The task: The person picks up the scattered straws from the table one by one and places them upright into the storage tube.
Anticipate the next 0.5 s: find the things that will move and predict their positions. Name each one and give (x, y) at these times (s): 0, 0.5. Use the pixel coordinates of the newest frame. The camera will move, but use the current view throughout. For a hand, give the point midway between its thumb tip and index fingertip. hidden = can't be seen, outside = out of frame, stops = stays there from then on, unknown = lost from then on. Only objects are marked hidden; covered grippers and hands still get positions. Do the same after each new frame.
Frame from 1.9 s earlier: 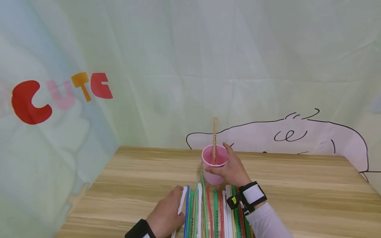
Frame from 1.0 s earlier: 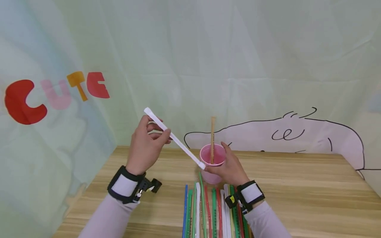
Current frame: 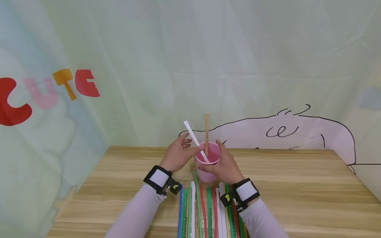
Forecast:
left hand: (189, 140) (201, 152)

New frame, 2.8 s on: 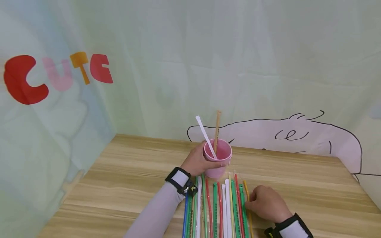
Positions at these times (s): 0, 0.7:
orange straw in clear wrapper: (249, 207) (272, 183)
right hand: (240, 203) (266, 162)

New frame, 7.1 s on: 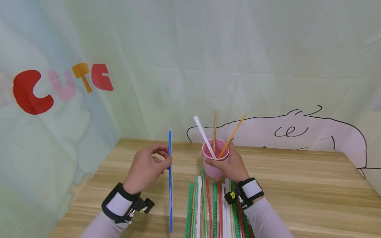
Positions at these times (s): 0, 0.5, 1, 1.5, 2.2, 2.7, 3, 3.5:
blue straw in clear wrapper: (170, 180) (178, 137) (192, 125) (203, 137) stops
left hand: (164, 154) (165, 123) (177, 114) (189, 128) (201, 142) (208, 146) stops

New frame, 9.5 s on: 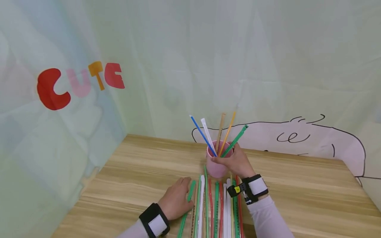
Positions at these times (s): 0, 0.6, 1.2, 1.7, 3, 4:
green paper-wrapped straw: (186, 208) (177, 185) (181, 128) (199, 137) (206, 144) (206, 144)
left hand: (185, 188) (171, 157) (165, 121) (185, 128) (209, 143) (212, 147)

